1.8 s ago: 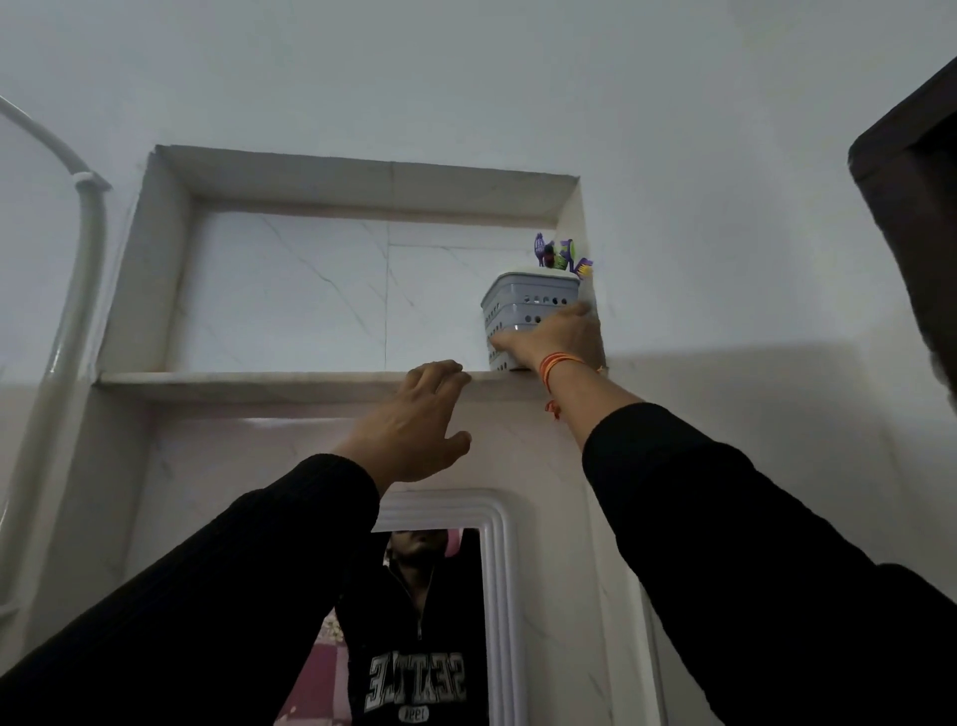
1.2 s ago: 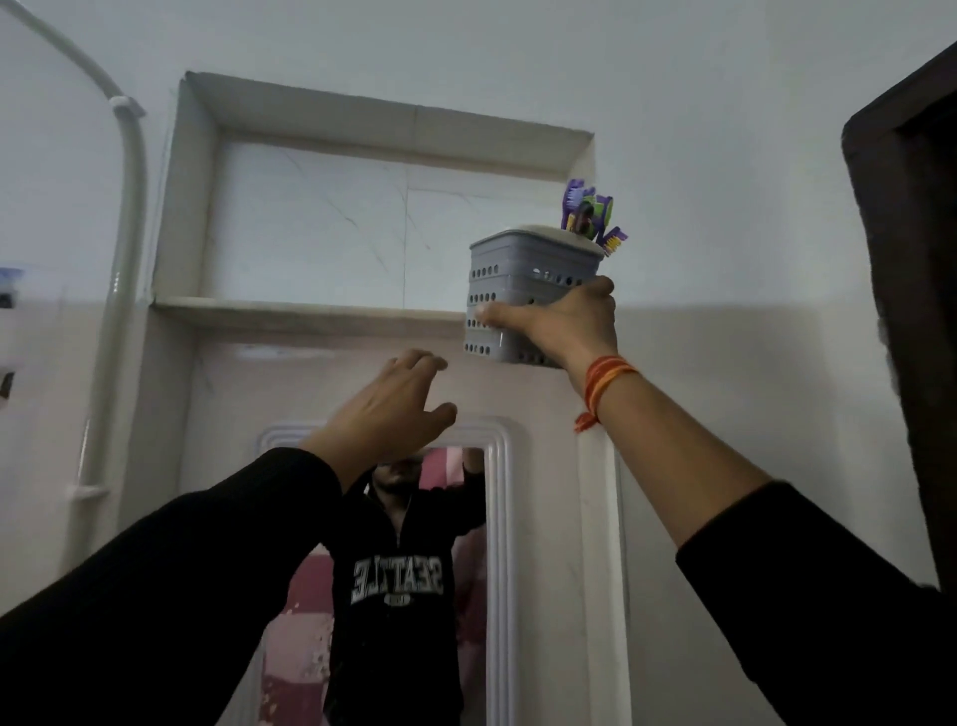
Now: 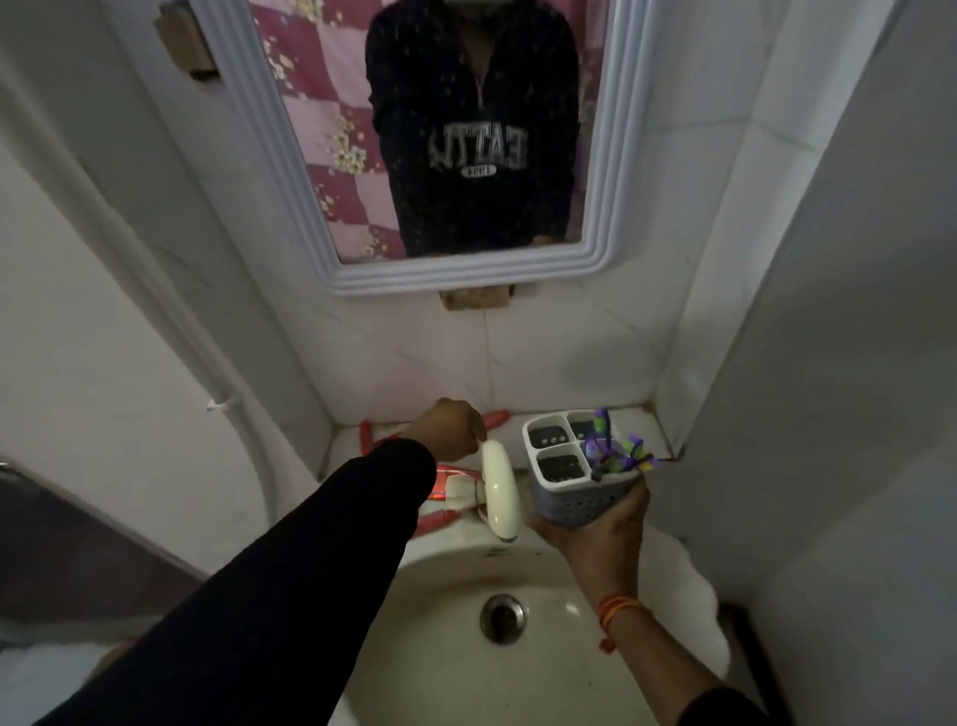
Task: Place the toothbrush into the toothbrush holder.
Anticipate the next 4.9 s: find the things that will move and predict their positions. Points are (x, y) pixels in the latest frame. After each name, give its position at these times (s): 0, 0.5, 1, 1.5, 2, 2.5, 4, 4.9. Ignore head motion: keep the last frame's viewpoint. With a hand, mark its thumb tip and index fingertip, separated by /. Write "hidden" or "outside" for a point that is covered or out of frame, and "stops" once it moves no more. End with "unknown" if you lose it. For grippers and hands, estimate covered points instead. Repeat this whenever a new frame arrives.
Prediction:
gray toothbrush holder: (580, 467) (572, 485) stops
slim red toothbrush: (490, 421) (490, 421) (524, 402) hidden hidden hidden hidden hidden
slim red toothbrush: hidden (436, 414) (436, 414) (436, 414) (452, 414) (461, 414) hidden hidden
crumpled red toothpaste tube: (450, 484) (450, 484) (450, 484) (450, 484) (450, 484) (450, 484) (450, 484) (495, 448)
left hand: (475, 441)/(482, 447) (475, 436)/(476, 422) (532, 402)/(508, 404) (589, 428)/(595, 419) (509, 411)/(514, 403) (442, 424)/(442, 420) (458, 457)/(463, 456) (482, 432)/(475, 428)
right hand: (525, 527)/(619, 469) (536, 546)/(600, 490) (559, 546)/(596, 483) (560, 547)/(590, 487) (561, 544)/(596, 473) (559, 549)/(598, 481) (564, 542)/(597, 477) (561, 541)/(595, 476)

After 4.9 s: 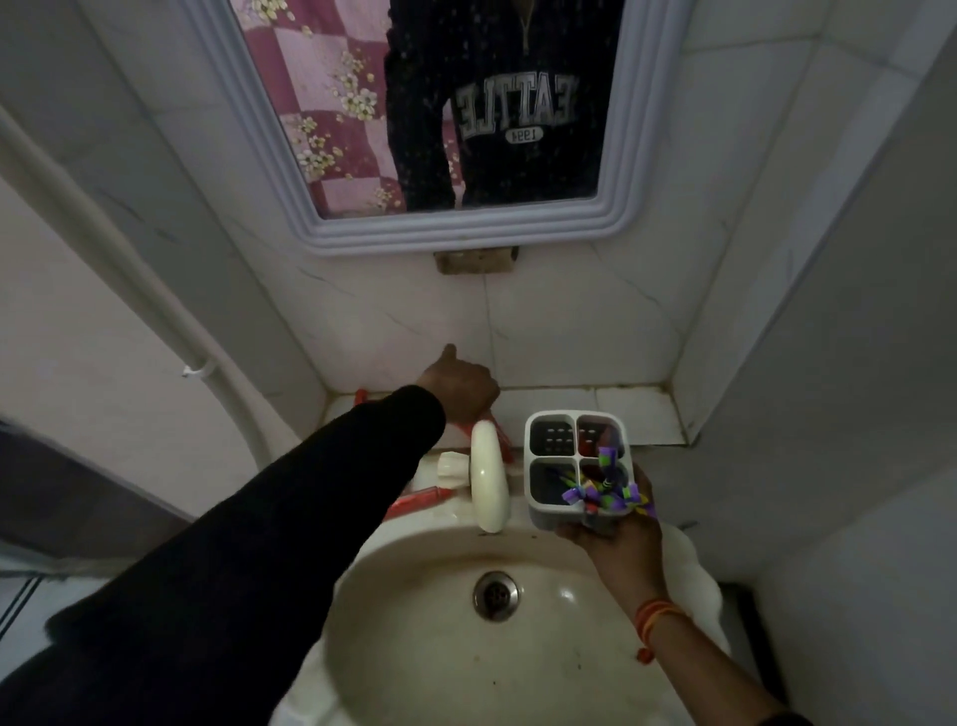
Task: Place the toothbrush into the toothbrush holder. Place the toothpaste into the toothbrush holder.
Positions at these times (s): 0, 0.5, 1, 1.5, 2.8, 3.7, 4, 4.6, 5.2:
crumpled red toothpaste tube: (490, 427) (548, 410) (551, 438) stops
slim red toothbrush: (417, 501) (417, 501) (417, 501) (417, 501) (511, 404) hidden hidden hidden hidden
red and blue toothpaste tube: hidden hidden hidden (384, 509) (384, 509) (384, 509) (366, 452) (473, 355) (571, 457)
left hand: (479, 408)/(472, 404) (568, 409)/(559, 372) (563, 428)/(554, 416) (434, 463)/(425, 449) (532, 402)/(512, 380) (407, 447)/(380, 429) (411, 466)/(399, 465) (499, 386)/(468, 360) (570, 451)/(545, 441)
right hand: (556, 529)/(598, 463) (563, 529)/(595, 473) (567, 537)/(588, 491) (558, 531)/(586, 488) (558, 530)/(588, 487) (556, 535)/(584, 494) (558, 537)/(580, 506) (559, 534)/(583, 499) (555, 534)/(580, 496)

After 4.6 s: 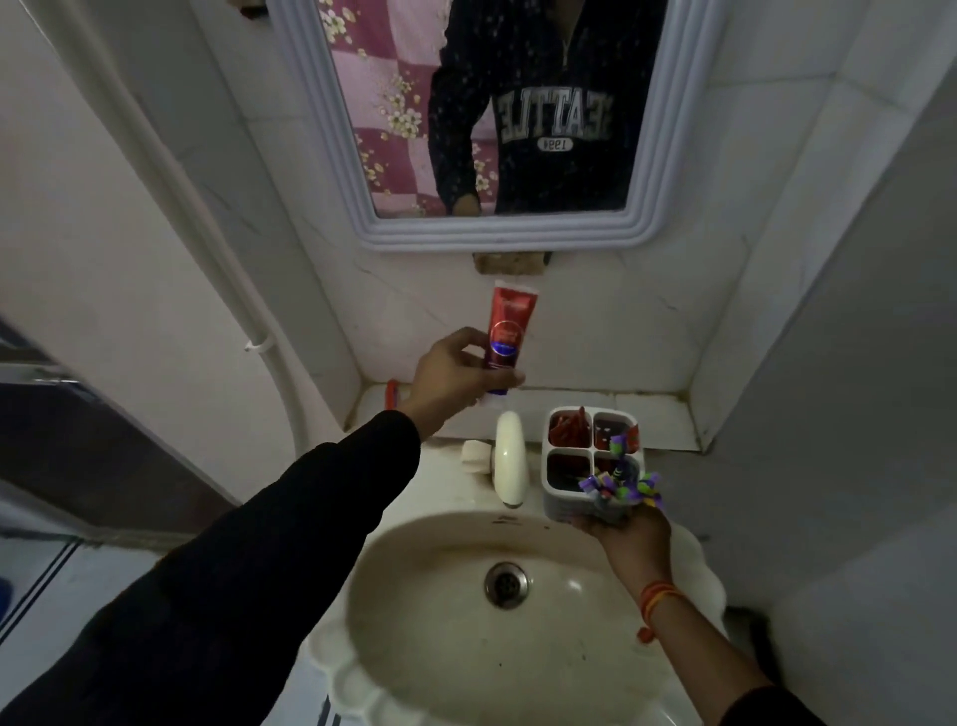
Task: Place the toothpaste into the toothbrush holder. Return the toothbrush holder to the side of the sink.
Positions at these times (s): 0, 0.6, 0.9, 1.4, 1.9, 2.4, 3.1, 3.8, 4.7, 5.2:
gray toothbrush holder: (592, 463) (590, 468) (588, 465) (588, 463) (592, 462) (596, 463) (588, 464) (594, 460) (643, 398) (658, 389)
red and blue toothpaste tube: (508, 332) (588, 432) (576, 471) (565, 477) stops
slim red toothbrush: (392, 397) (392, 397) (392, 397) (392, 397) (392, 397) (405, 392) (587, 449) hidden hidden hidden
left hand: (525, 375)/(497, 351) (587, 434)/(565, 425) (571, 450)/(564, 442) (561, 409)/(561, 406) (399, 425)/(392, 423) (410, 395)/(409, 418) (575, 414)/(579, 411) (591, 490)/(599, 497) (625, 433)/(637, 390) (634, 416)/(649, 383)
right hand: (571, 523)/(597, 493) (568, 523)/(593, 491) (568, 524)/(594, 490) (569, 526)/(598, 483) (571, 517)/(593, 491) (571, 526)/(595, 492) (571, 529)/(600, 485) (568, 512)/(584, 484) (629, 442)/(645, 429) (658, 432)/(683, 411)

